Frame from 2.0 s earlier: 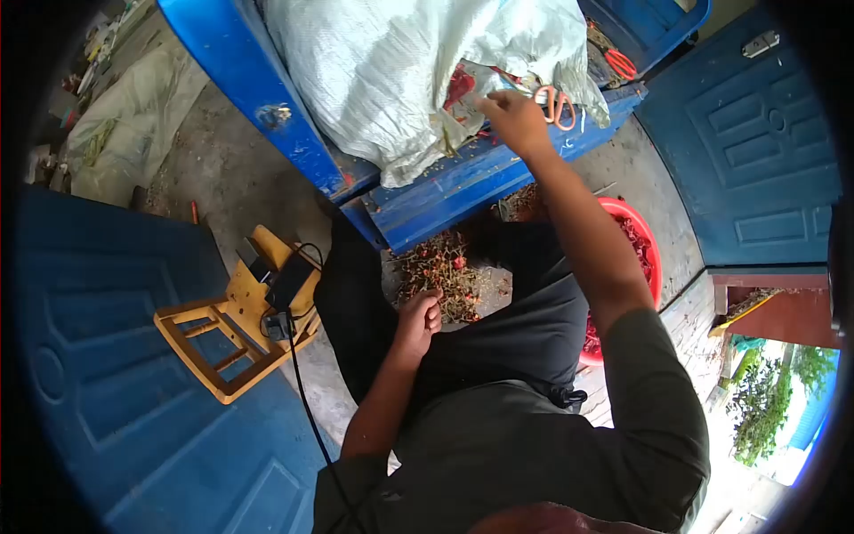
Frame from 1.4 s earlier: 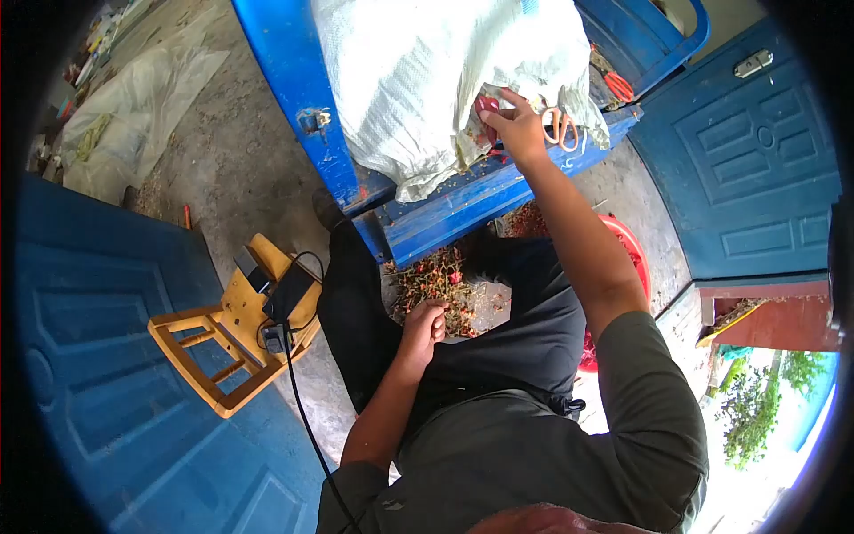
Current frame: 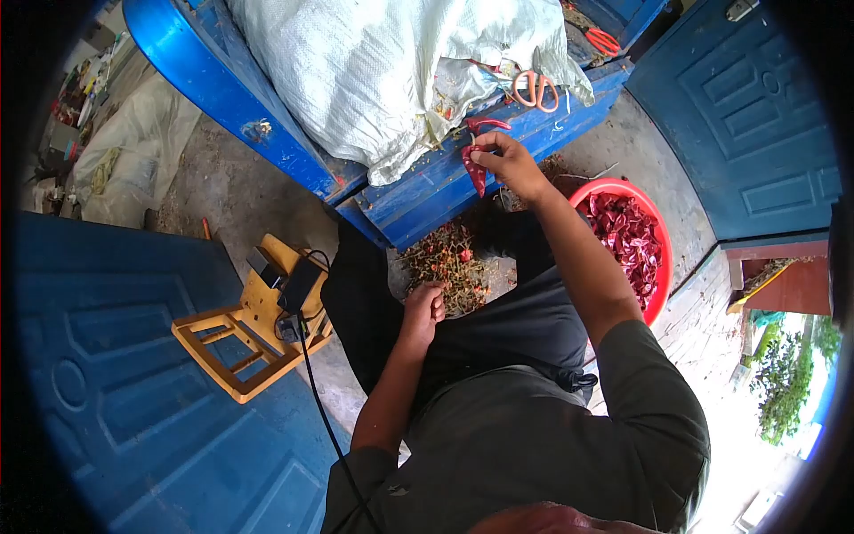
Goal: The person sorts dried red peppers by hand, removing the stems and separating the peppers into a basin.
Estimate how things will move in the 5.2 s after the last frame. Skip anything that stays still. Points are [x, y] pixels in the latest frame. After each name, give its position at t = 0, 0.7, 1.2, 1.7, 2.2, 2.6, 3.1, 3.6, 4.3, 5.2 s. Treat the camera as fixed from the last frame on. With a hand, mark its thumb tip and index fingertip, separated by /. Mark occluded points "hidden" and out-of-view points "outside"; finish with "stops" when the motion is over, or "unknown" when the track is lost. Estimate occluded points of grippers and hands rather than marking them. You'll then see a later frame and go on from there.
dried red pepper: [474, 170] [437, 312] [459, 306] [452, 315] [452, 313] [456, 297] [447, 295] [452, 296] [468, 279] [439, 279]
left hand: [437, 289]/[442, 286] [425, 284]/[438, 283] [461, 280]/[468, 284] [448, 299]/[456, 295] [451, 303]/[456, 297] [458, 281]/[463, 281] [448, 281]/[451, 283] [450, 276]/[454, 278] [468, 266]/[465, 273] [433, 286]/[434, 287]
right hand: [475, 158]/[473, 148] [446, 316]/[436, 303] [462, 288]/[463, 281] [470, 318]/[460, 303] [465, 299]/[455, 294] [471, 272]/[465, 270] [458, 269]/[453, 277] [462, 269]/[463, 270] [485, 247]/[482, 261] [480, 266]/[477, 248]

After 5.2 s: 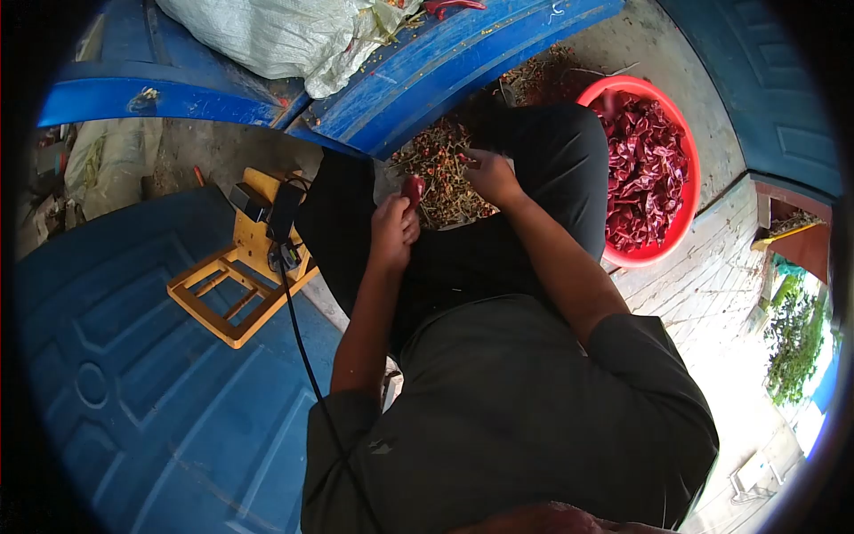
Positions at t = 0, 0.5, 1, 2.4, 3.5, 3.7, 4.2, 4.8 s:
dried red pepper: [414, 191] [510, 163] hidden hidden hidden hidden hidden hidden
thin curved dried red pepper: [451, 5] [451, 5] [451, 5] [412, 253] hidden hidden [443, 221] [452, 202]
left hand: [405, 200]/[408, 201] [445, 202]/[449, 206] [432, 206]/[439, 209] [401, 212]/[416, 211] [433, 218]/[443, 213] [448, 230]/[451, 213] [444, 219]/[451, 212] [446, 188]/[458, 189]
right hand: [467, 171]/[465, 151] [533, 152]/[530, 138] [513, 61]/[516, 24] [414, 253]/[409, 240] [436, 211]/[436, 202] [447, 201]/[448, 196] [445, 202]/[452, 196] [467, 166]/[460, 183]

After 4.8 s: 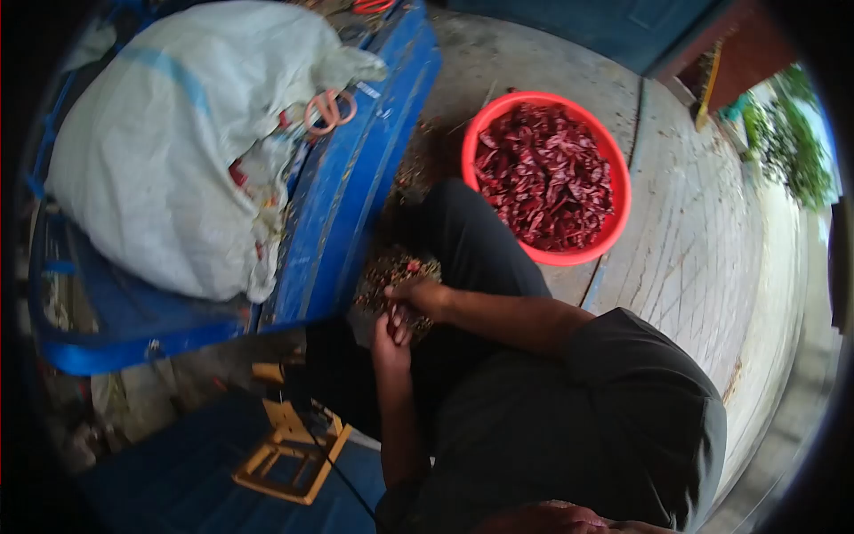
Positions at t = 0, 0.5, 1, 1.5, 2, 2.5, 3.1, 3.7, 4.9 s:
thin curved dried red pepper: [395, 320] [353, 325] [367, 348] hidden hidden hidden hidden hidden hidden
dried red pepper: hidden hidden hidden hidden hidden [251, 193] [256, 197] [258, 187] [386, 365]
left hand: [385, 314]/[393, 309] [356, 327]/[361, 320] [372, 334]/[378, 329] [383, 331]/[388, 329] [362, 342]/[368, 339] [363, 334]/[368, 333] [364, 336]/[369, 335] stops
right hand: [386, 290]/[390, 304] [401, 239]/[401, 246] [375, 333]/[369, 318] [525, 171]/[528, 152] [236, 184]/[237, 176] [260, 184]/[249, 169] [257, 211]/[253, 192] [255, 199]/[250, 182] [383, 366]/[375, 360]

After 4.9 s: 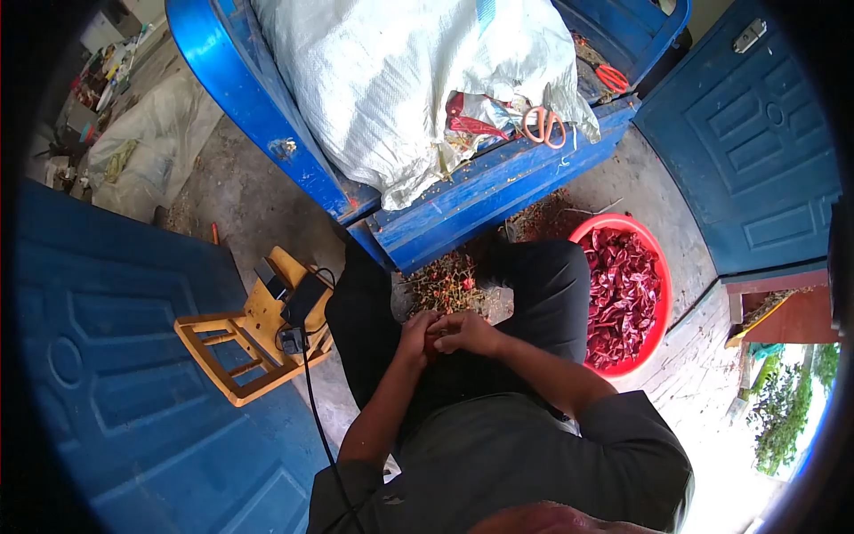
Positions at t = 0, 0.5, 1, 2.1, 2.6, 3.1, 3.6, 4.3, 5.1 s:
dried red pepper: [431, 344] [448, 329] [456, 328] [447, 306] [506, 274] hidden hidden hidden hidden
long dried red pepper: [475, 127] [475, 127] [475, 127] [475, 127] [475, 127] [475, 127] [461, 128] [470, 299] [444, 325]
left hand: [431, 313]/[438, 312] [444, 307]/[453, 306] [455, 314]/[461, 312] [440, 307]/[443, 301] [450, 308]/[452, 307] [449, 306]/[451, 309] [432, 309]/[434, 312] [443, 311]/[444, 312] [436, 306]/[449, 306]
right hand: [438, 344]/[431, 334] [454, 318]/[456, 309] [471, 306]/[467, 308] [479, 288]/[483, 275] [516, 272]/[514, 265] [557, 197]/[561, 181] [452, 136]/[454, 124] [472, 289]/[461, 290] [444, 317]/[446, 307]

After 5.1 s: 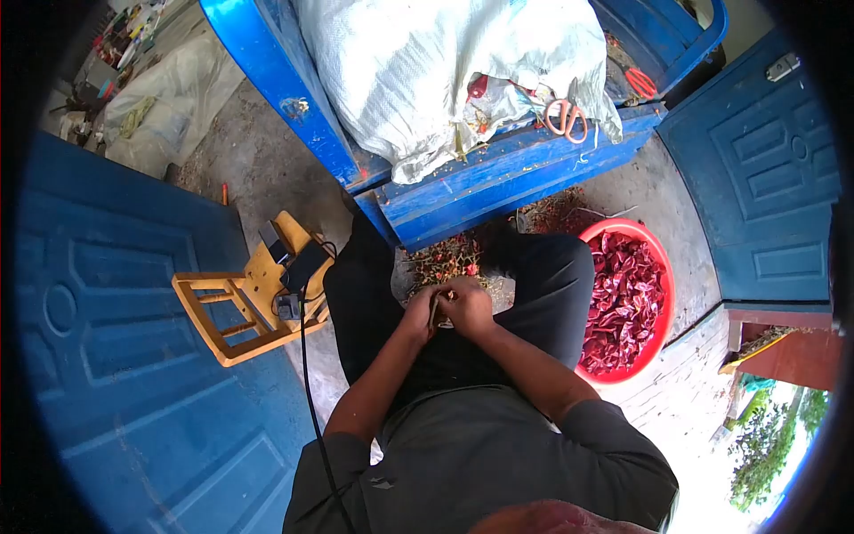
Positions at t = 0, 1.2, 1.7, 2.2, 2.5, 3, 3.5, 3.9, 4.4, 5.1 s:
long dried red pepper: [442, 307] [451, 294] [464, 278] [475, 273] [472, 278] [474, 270] [441, 274] [458, 282] hidden hidden
dried red pepper: [478, 85] [478, 85] [478, 85] [478, 85] [478, 85] [478, 85] [478, 85] [478, 85] [478, 85] [492, 109]
left hand: [436, 287]/[449, 288] [450, 295]/[455, 294] [461, 282]/[465, 284] [473, 278]/[478, 283] [469, 284]/[468, 284] [471, 277]/[474, 278] [440, 281]/[441, 280] [451, 300]/[455, 295] [449, 292]/[454, 289] [441, 290]/[444, 288]
right hand: [442, 298]/[446, 288] [459, 278]/[457, 286] [474, 262]/[468, 271] [487, 258]/[482, 263] [483, 261]/[480, 266] [504, 247]/[501, 248] [487, 288]/[483, 264] [478, 273]/[475, 264] [615, 224]/[620, 212] [494, 120]/[497, 114]

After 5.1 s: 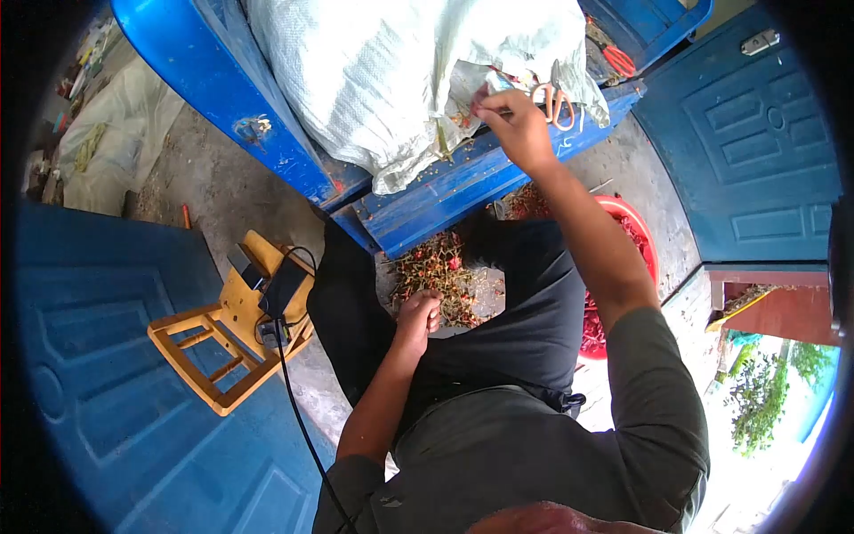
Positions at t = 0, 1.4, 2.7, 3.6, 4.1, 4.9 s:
dried red pepper: [479, 101] [476, 102] [431, 351] [430, 333] [439, 319] [425, 304]
left hand: [436, 301]/[439, 298] [436, 302]/[437, 301] [422, 306]/[434, 305] [434, 305]/[441, 308] [441, 301]/[447, 305] [421, 312]/[426, 309]
right hand: [484, 114]/[486, 108] [474, 104]/[486, 91] [435, 342]/[432, 326] [448, 299]/[440, 302] [449, 287]/[452, 294] [469, 278]/[470, 269]

